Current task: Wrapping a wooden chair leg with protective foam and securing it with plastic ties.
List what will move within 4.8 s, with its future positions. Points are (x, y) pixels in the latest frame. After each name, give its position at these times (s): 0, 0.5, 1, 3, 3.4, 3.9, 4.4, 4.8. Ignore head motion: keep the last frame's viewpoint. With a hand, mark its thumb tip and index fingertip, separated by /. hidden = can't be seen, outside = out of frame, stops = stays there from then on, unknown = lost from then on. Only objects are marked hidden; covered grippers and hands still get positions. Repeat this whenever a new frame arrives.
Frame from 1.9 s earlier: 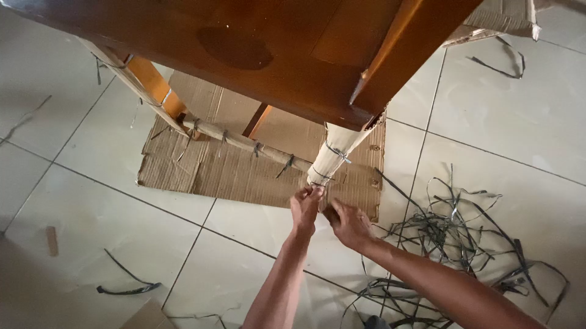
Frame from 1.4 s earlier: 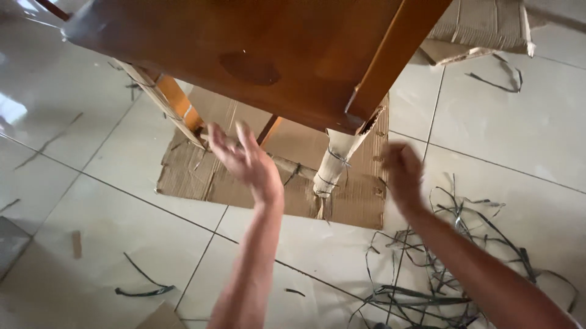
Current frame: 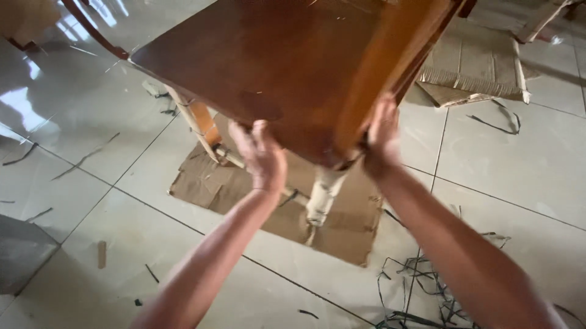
wooden chair: (298, 82) (274, 90) (271, 83) (213, 100) stops
large flat cardboard sheet: (288, 183) (299, 186) (293, 182) (275, 166) stops
left hand: (261, 120)/(232, 119) (178, 117)/(157, 100) (250, 126)/(241, 110) (322, 214)/(336, 204) (343, 253)/(336, 254) (413, 268)/(418, 255) (422, 292)/(421, 284) (426, 290)/(423, 286)
right hand: (378, 146)/(377, 108) (345, 121)/(347, 108) (409, 78)/(394, 80) (336, 178)/(338, 185) (414, 223)/(415, 221) (462, 280)/(475, 267) outside outside

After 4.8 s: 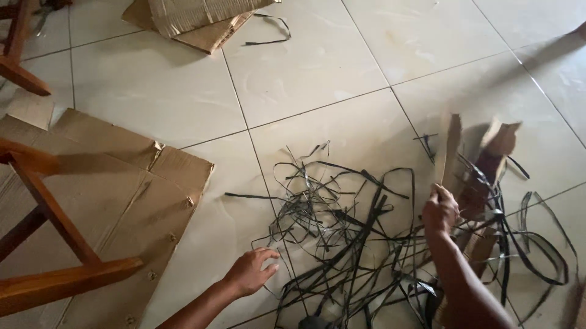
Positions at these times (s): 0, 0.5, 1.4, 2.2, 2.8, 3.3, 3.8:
curled cardboard strip: (446, 169) (416, 164) (99, 301) (50, 279) (59, 272) (28, 295) (33, 291)
left hand: (275, 267)/(276, 259) (275, 256)/(278, 238) (91, 327)/(91, 321) (65, 302)/(57, 298) (59, 271)/(45, 265) (51, 282)/(30, 279) (62, 280)/(45, 270)
right hand: (434, 196)/(433, 190) (373, 225)/(368, 223) (119, 283)/(114, 255) (65, 306)/(54, 261) (92, 283)/(86, 259) (250, 233)/(243, 232) (227, 244)/(227, 238)

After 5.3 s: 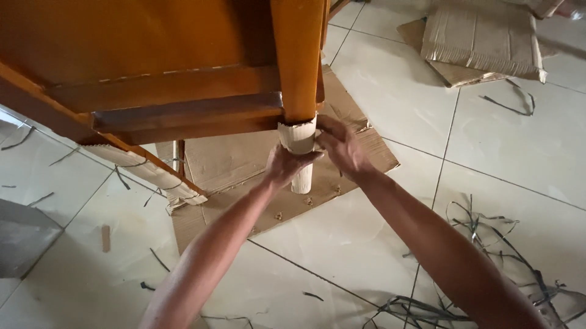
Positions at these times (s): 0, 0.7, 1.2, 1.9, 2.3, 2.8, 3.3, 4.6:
thin black plastic tie: (317, 137) (311, 137) (275, 140) (279, 148) (289, 145) (297, 146) (302, 144) (306, 161)
left hand: (287, 132)/(310, 131) (297, 147)/(286, 122) (267, 136)/(269, 131) (295, 155)/(297, 156) (293, 153)/(293, 151) (303, 156)/(305, 155) (307, 144)/(308, 149) (319, 150)/(316, 154)
right hand: (313, 138)/(301, 116) (285, 146)/(295, 133) (292, 148)/(302, 137) (298, 147)/(318, 135) (311, 151)/(316, 142) (306, 145)/(311, 145) (329, 136)/(320, 136) (316, 176)/(313, 172)

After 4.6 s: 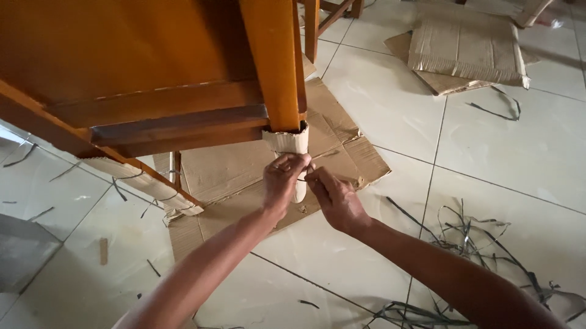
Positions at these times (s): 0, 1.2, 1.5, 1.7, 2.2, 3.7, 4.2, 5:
thin black plastic tie: (300, 169) (296, 165) (289, 159) stops
left hand: (312, 158)/(310, 162) (305, 170)/(310, 171) (306, 176)/(310, 172) (304, 176)/(306, 175) (292, 174)/(296, 170) (285, 166)/(288, 167) (292, 169)/(293, 168) (290, 166)/(286, 168)
right hand: (310, 182)/(307, 179) (305, 156)/(305, 145) (291, 164)/(302, 163) (291, 165)/(296, 165) (301, 164)/(300, 165) (300, 167)/(301, 170) (301, 163)/(304, 167) (307, 164)/(305, 160)

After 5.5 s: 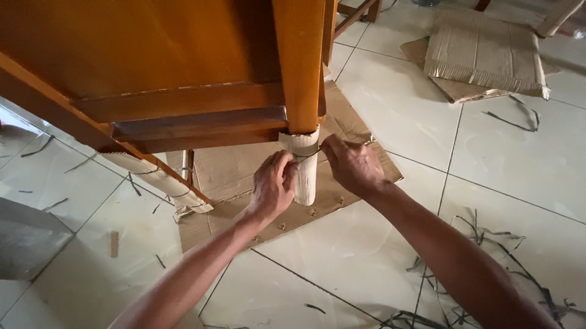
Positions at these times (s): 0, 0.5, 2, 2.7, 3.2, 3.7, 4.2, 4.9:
left hand: (297, 164)/(295, 165) (302, 169)/(299, 174) (305, 171)/(314, 172) (304, 160)/(311, 155) (309, 160)/(311, 156) (312, 156)/(307, 156) (308, 158)/(309, 156) (306, 158)/(308, 159)
right hand: (326, 149)/(327, 148) (324, 144)/(326, 145) (329, 153)/(323, 153) (317, 159)/(316, 158) (321, 157)/(321, 157) (319, 155)/(319, 156) (317, 163)/(315, 159) (313, 163)/(315, 160)

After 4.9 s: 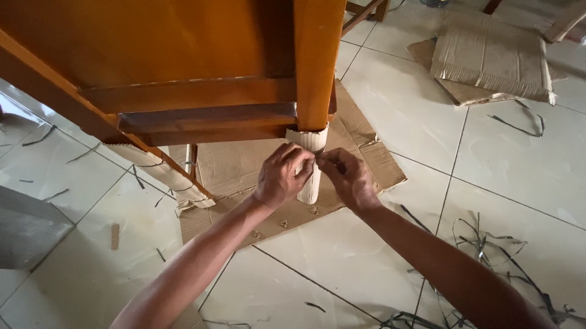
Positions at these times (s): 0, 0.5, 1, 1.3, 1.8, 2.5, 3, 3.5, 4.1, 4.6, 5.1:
thin black plastic tie: hidden hidden hidden hidden hidden hidden (419, 257) (424, 255) (375, 237) (380, 197) (335, 175)
left hand: (310, 158)/(312, 159) (299, 155)/(302, 155) (308, 153)/(305, 157) (306, 153)/(302, 160) (321, 180)/(303, 186) (313, 186)/(305, 191) (335, 230)/(330, 231) (348, 241)/(342, 244) (350, 223)/(349, 230) (303, 199)/(303, 203) (304, 182)/(308, 153)
right hand: (317, 163)/(319, 161) (337, 164)/(338, 164) (332, 178)/(332, 177) (331, 180)/(329, 182) (325, 197)/(327, 196) (393, 210)/(391, 209) (430, 246)/(429, 248) (420, 251)/(422, 250) (365, 223)/(365, 226) (378, 189)/(376, 192) (327, 160)/(330, 164)

